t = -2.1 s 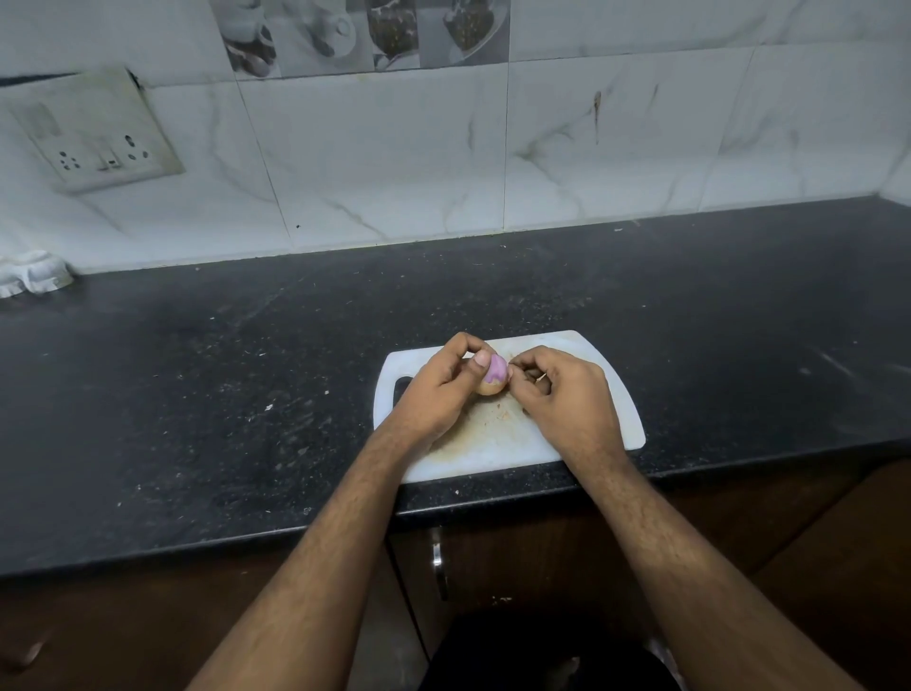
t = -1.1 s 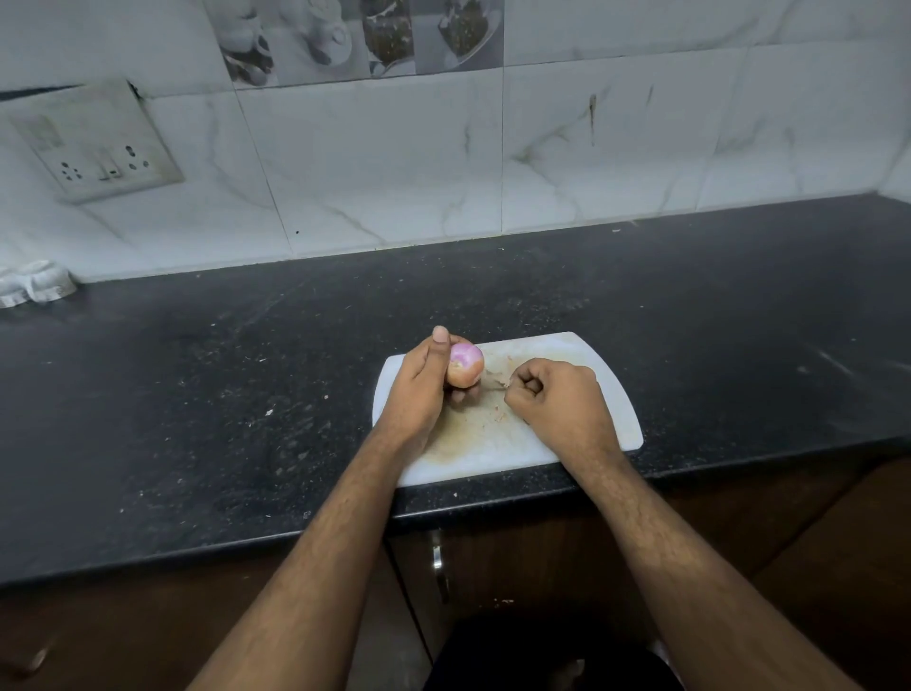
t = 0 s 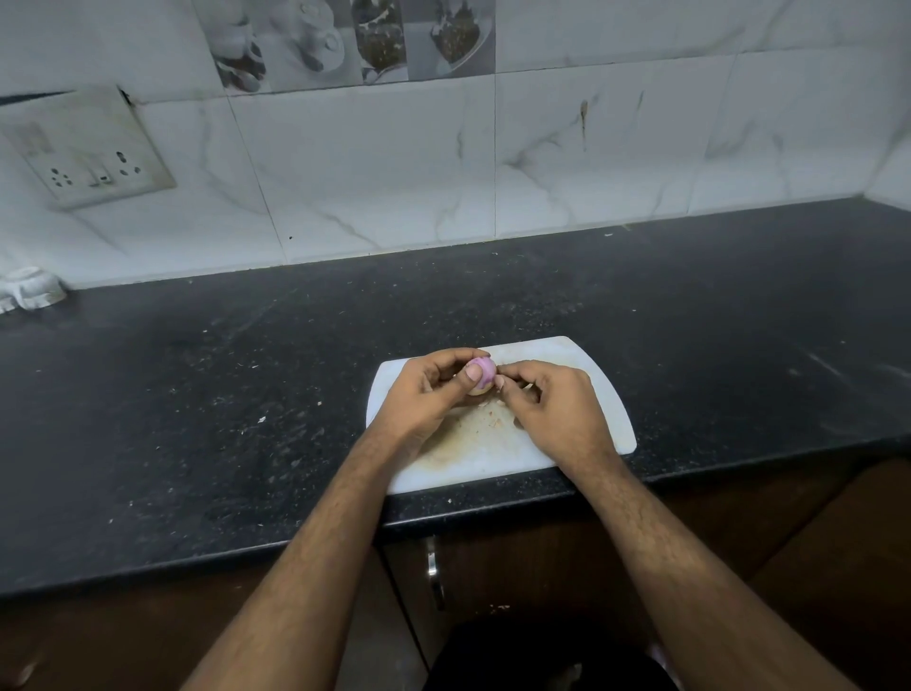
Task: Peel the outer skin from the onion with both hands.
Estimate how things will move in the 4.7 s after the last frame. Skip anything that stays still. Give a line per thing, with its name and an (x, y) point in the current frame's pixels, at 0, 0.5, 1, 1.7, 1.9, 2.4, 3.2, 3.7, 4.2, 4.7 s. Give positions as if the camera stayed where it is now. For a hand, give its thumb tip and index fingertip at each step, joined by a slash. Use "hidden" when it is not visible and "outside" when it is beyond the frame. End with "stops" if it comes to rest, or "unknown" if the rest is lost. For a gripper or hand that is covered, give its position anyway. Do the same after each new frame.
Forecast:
left hand: (479, 368)/(488, 360) (474, 361)/(489, 359) (481, 371)/(486, 363) (473, 364)/(486, 359) (478, 365)/(486, 358) (483, 372)/(490, 364) (480, 369)/(484, 361) (494, 399)/(486, 369) (491, 398)/(489, 369) (485, 386)/(486, 361)

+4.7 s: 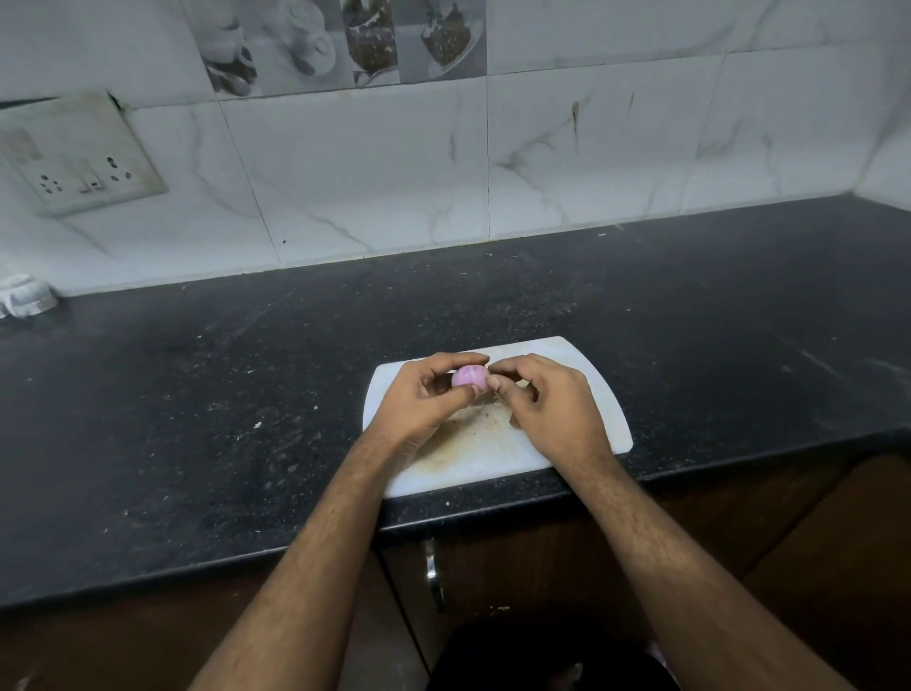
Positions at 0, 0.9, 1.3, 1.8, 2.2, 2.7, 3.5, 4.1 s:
left hand: (481, 388)/(482, 363) (488, 388)/(487, 366) (488, 396)/(485, 372) (487, 396)/(484, 372) (475, 403)/(474, 356) (463, 409)/(464, 362) (478, 407)/(478, 357) (491, 411)/(469, 365)
right hand: (493, 374)/(491, 368) (490, 380)/(493, 376) (490, 382)/(500, 380) (489, 379)/(500, 377) (505, 375)/(510, 375) (498, 379)/(493, 356) (479, 397)/(486, 348) (484, 397)/(483, 358)

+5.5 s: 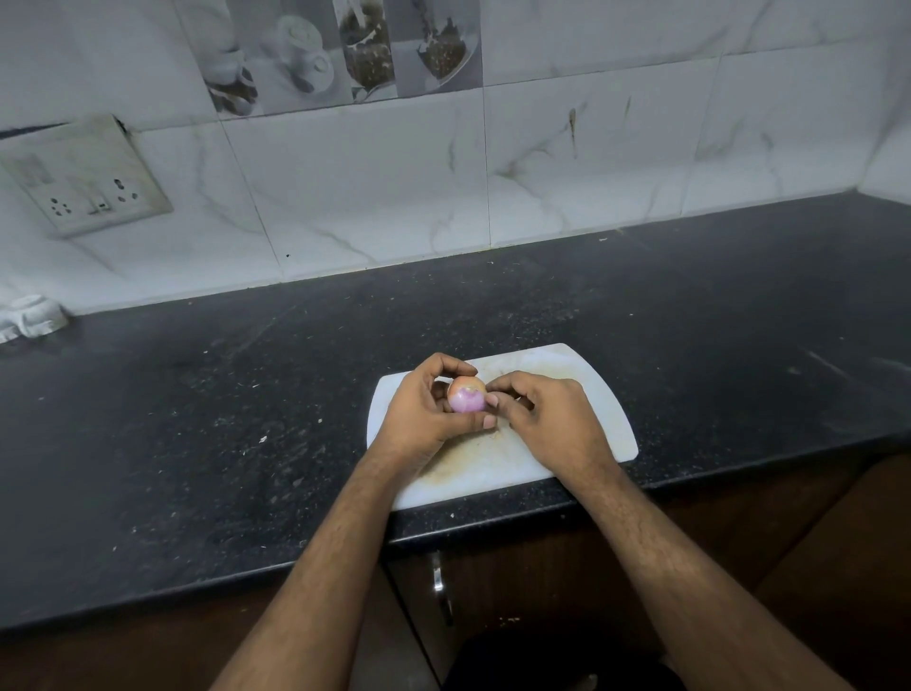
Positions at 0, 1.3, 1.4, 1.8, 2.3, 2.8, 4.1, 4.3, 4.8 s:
right hand: (489, 393)/(487, 387) (490, 397)/(488, 386) (491, 397)/(488, 387) (492, 401)/(488, 394) (491, 405)/(492, 399) (508, 393)/(509, 392) (492, 385)/(493, 373) (485, 393)/(487, 382) (489, 397)/(483, 387)

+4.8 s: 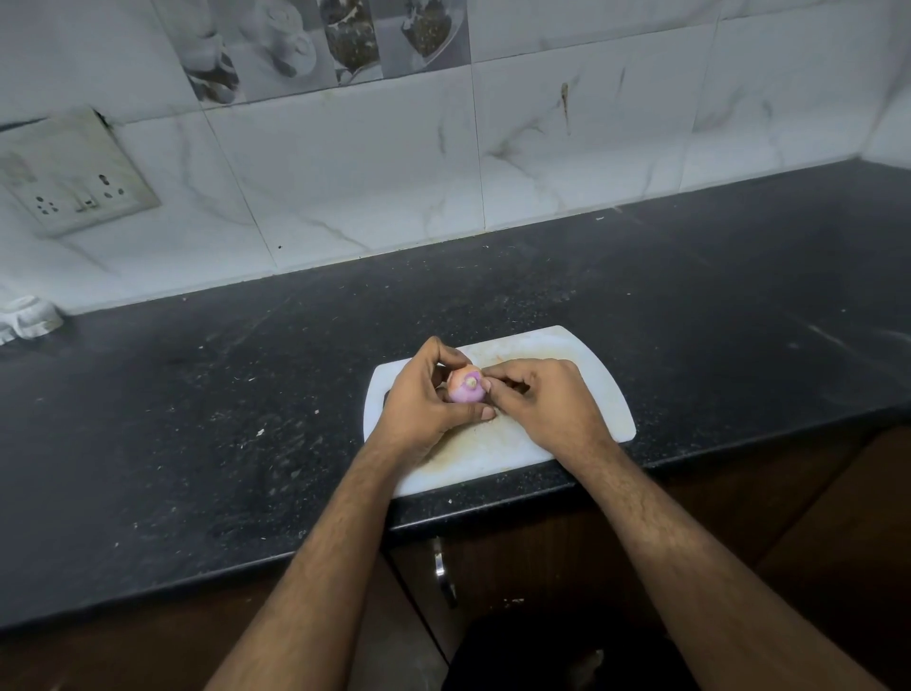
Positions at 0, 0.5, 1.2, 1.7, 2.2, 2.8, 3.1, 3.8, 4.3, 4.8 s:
small red onion: (465, 385) (468, 387) (471, 382) (465, 361) (472, 366) (454, 361) (450, 370) (468, 374) stops
curved piece of pink onion skin: hidden hidden hidden (486, 371) (483, 389) (481, 386) (486, 385) (485, 398) stops
left hand: (496, 418)/(463, 372) (490, 408)/(460, 380) (495, 409)/(466, 368) (466, 361)/(469, 343) (457, 348)/(483, 361) (440, 343)/(464, 355) (440, 362)/(461, 354) (485, 393)/(462, 326) (485, 382)/(471, 356) (486, 392)/(475, 366)
right hand: (484, 383)/(478, 373) (477, 387)/(494, 391) (496, 385)/(504, 389) (501, 358)/(508, 362) (479, 375)/(483, 357) (480, 378)/(478, 358) (496, 369)/(487, 359) (489, 369)/(487, 348) (491, 368)/(487, 357) (501, 379)/(485, 359)

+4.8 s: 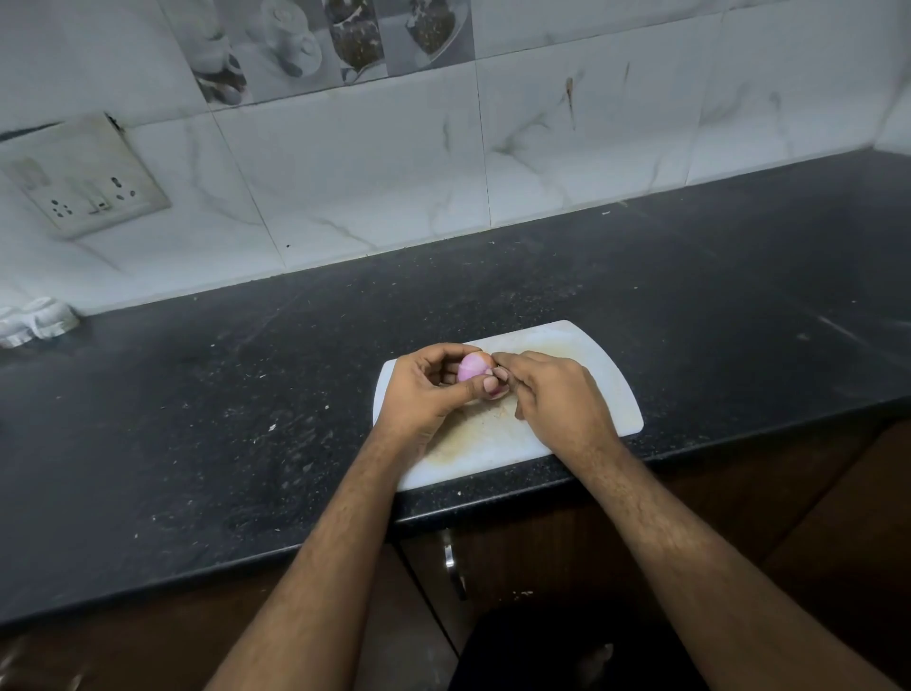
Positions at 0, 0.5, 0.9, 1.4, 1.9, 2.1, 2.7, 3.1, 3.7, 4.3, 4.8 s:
left hand: (494, 386)/(482, 361) (494, 382)/(484, 361) (489, 370)/(479, 355) (486, 370)/(482, 355) (490, 378)/(481, 357) (489, 379)/(477, 358) (488, 378)/(480, 360) (478, 368)/(476, 354) (478, 368)/(474, 352) (482, 374)/(476, 353) (473, 372)/(476, 348)
right hand: (508, 373)/(492, 354) (503, 368)/(498, 358) (510, 354)/(503, 361) (496, 364)/(492, 349) (496, 369)/(495, 349) (496, 369)/(503, 369) (500, 367)/(519, 376) (518, 361)/(512, 350) (495, 364)/(497, 348) (493, 371)/(510, 373) (523, 367)/(526, 369)

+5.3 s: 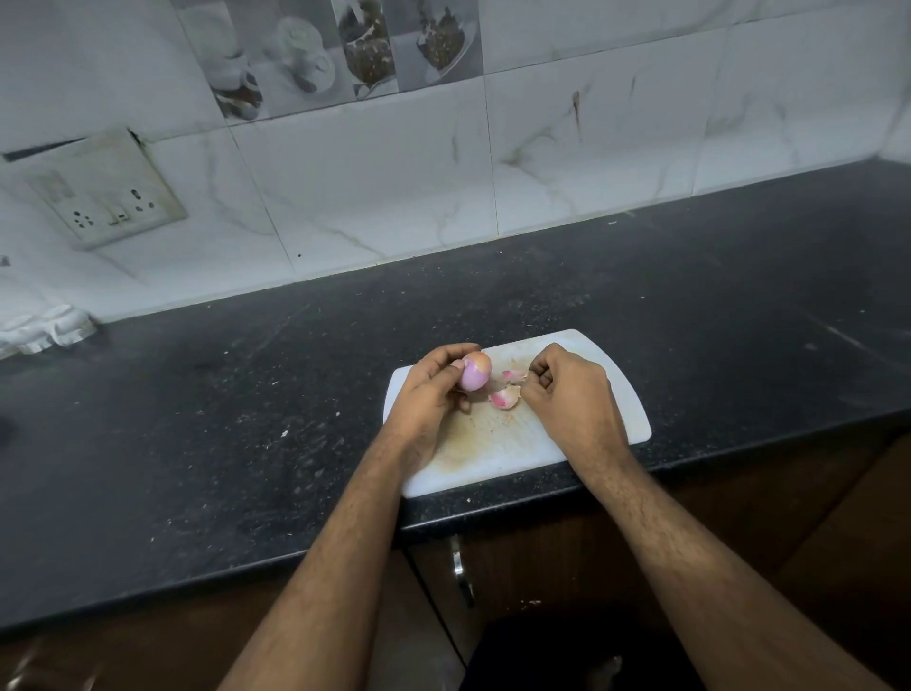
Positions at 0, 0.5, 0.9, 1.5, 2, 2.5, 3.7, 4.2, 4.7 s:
left hand: (460, 367)/(477, 354) (484, 368)/(483, 355) (481, 372)/(482, 357) (482, 377)/(482, 358) (483, 379)/(483, 361) (482, 377)/(483, 361) (485, 375)/(483, 358) (486, 375)/(487, 359) (489, 383)/(489, 365)
right hand: (533, 381)/(537, 383) (508, 367)/(509, 370) (510, 373)/(504, 366) (505, 372)/(503, 362) (502, 375)/(509, 375) (500, 377)/(523, 385) (509, 370)/(508, 366) (504, 378)/(504, 366) (503, 382)/(509, 382)

